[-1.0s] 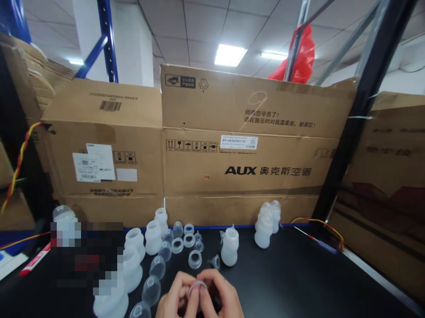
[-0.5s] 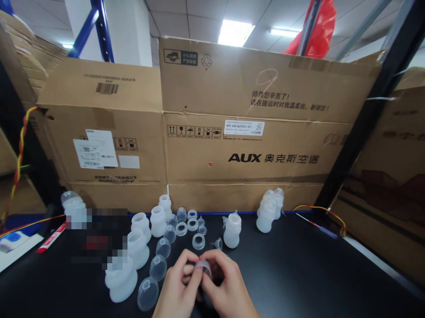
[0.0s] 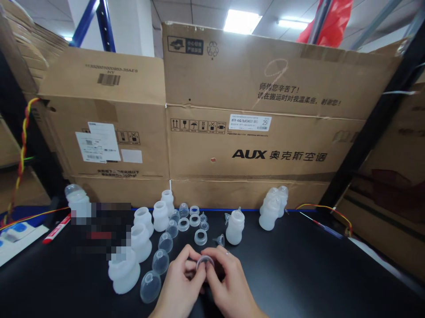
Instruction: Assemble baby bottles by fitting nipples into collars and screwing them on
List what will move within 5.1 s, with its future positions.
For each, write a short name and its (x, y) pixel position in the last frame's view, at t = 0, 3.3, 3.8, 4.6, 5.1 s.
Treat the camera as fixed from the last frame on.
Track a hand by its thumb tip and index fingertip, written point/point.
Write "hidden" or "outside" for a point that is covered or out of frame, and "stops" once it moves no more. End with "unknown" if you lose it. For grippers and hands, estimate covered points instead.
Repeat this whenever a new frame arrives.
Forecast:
clear collar with nipple: (205, 263) (214, 247) (213, 249) (205, 254) (208, 254)
frosted baby bottle body: (140, 243) hidden hidden (193, 279) (197, 282)
right hand: (207, 262)/(200, 259) (212, 258)/(213, 241) (215, 262)/(214, 244) (213, 266)/(204, 249) (216, 270)/(204, 250)

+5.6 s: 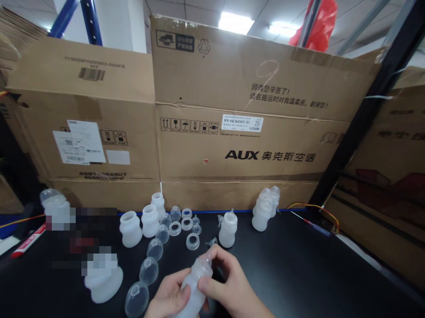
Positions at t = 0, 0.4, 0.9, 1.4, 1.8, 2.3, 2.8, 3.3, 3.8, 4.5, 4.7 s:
clear collar with nipple: (203, 267) (202, 271) (202, 271) (205, 279) (207, 283) (205, 278) (213, 291) (220, 255) (221, 245) (201, 253) (192, 266)
frosted baby bottle body: (190, 296) (187, 295) (184, 292) (186, 294) (188, 297) (186, 293) (195, 300) (197, 258) (215, 267) (212, 266) (207, 276)
clear dome cap: (149, 270) (149, 270) (149, 270) (149, 270) (149, 270) (149, 270) (149, 270) hidden hidden (181, 271) (174, 262)
left hand: (193, 286)/(206, 286) (192, 302)/(203, 276) (192, 296)/(195, 263) (195, 306)/(197, 267) (199, 310)/(201, 270) (195, 300)/(191, 246) (202, 315)/(198, 260) (192, 283)/(191, 250) (188, 289)/(197, 261) (184, 250)/(183, 257) (172, 241)/(174, 251)
right hand: (201, 285)/(205, 267) (206, 279)/(202, 261) (214, 266)/(208, 259) (213, 267)/(219, 277) (209, 267)/(228, 285) (206, 294)/(201, 266) (201, 269)/(225, 296) (213, 254)/(218, 243) (219, 250)/(225, 232) (208, 283)/(202, 262) (206, 294)/(198, 270)

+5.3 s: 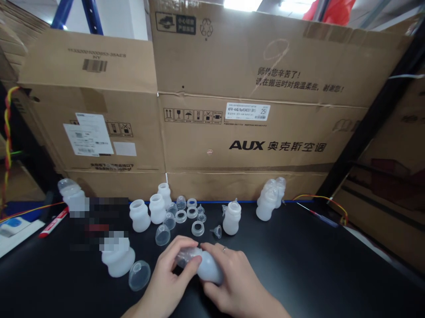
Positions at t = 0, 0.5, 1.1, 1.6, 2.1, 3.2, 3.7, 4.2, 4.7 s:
clear collar with nipple: (194, 258) (202, 255) (213, 252) (262, 203) stops
frosted baby bottle body: (209, 268) (210, 272) (219, 265) (253, 216) (258, 214) stops
clear dome cap: (185, 257) (192, 264) (211, 247) (264, 200) stops
frosted baby bottle with nipple: (232, 218) (232, 218) (232, 218) (232, 218) (232, 218) (224, 234) (205, 248) (203, 246) (210, 261)
clear dome cap: (163, 235) (163, 235) (163, 235) (163, 235) (167, 235) (180, 230) (177, 232) (178, 226) (209, 245)
left hand: (198, 257)/(198, 250) (199, 271)/(204, 259) (193, 271)/(189, 239) (195, 264)/(200, 240) (194, 259)/(193, 236) (189, 256)/(173, 223) (192, 270)/(185, 235) (197, 269)/(188, 231) (207, 299)/(229, 304)
right hand: (213, 286)/(199, 252) (208, 288)/(198, 259) (208, 278)/(211, 249) (246, 213)/(256, 209) (250, 220)/(263, 225) (227, 240)/(225, 229) (207, 261)/(205, 241) (205, 253)/(204, 245) (204, 283)/(216, 233)

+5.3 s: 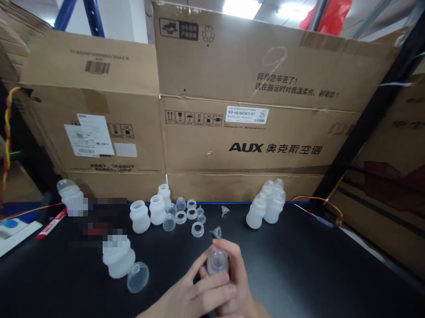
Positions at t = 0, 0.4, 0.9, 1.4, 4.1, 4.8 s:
frosted baby bottle with nipple: (218, 271) (245, 228) (249, 222) stops
clear dome cap: (218, 260) (249, 215) (253, 211) stops
translucent screw collar: (197, 230) (197, 230) (195, 243) (194, 239) (190, 254) (195, 247)
clear silicone nipple: (216, 232) (216, 232) (216, 234) (212, 236) (196, 249) (196, 248)
left hand: (212, 309)/(237, 310) (199, 277)/(210, 243) (196, 263)/(202, 243) (194, 240)/(194, 234) (199, 249)/(200, 251) (199, 246)/(200, 243)
right hand: (207, 268)/(217, 244) (238, 216)/(251, 202) (229, 237)/(221, 224) (216, 239)/(215, 227) (206, 254)/(204, 239) (199, 246)/(195, 240)

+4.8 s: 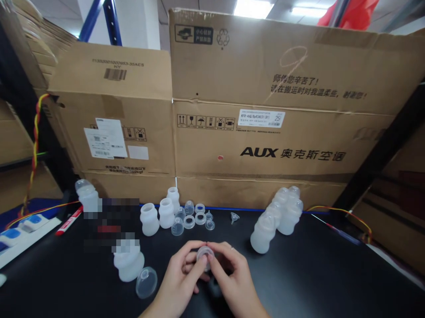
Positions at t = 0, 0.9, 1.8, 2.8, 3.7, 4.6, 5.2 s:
left hand: (210, 256)/(209, 252) (209, 257)/(205, 267) (211, 261)/(208, 265) (207, 253)/(206, 244) (202, 252)/(207, 249) (208, 259)/(216, 246) (208, 255)/(212, 255)
right hand: (209, 255)/(204, 247) (204, 256)/(202, 257) (206, 257)/(202, 264) (211, 253)/(207, 242) (206, 254)/(202, 255) (211, 252)/(207, 254) (211, 252)/(207, 250)

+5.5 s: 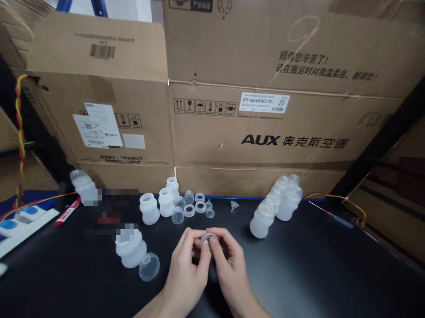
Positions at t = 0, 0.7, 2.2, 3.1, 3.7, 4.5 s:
left hand: (209, 242)/(211, 242) (204, 251)/(213, 239) (206, 236)/(208, 225) (206, 237)/(212, 230) (206, 240)/(214, 230) (208, 246)/(216, 229)

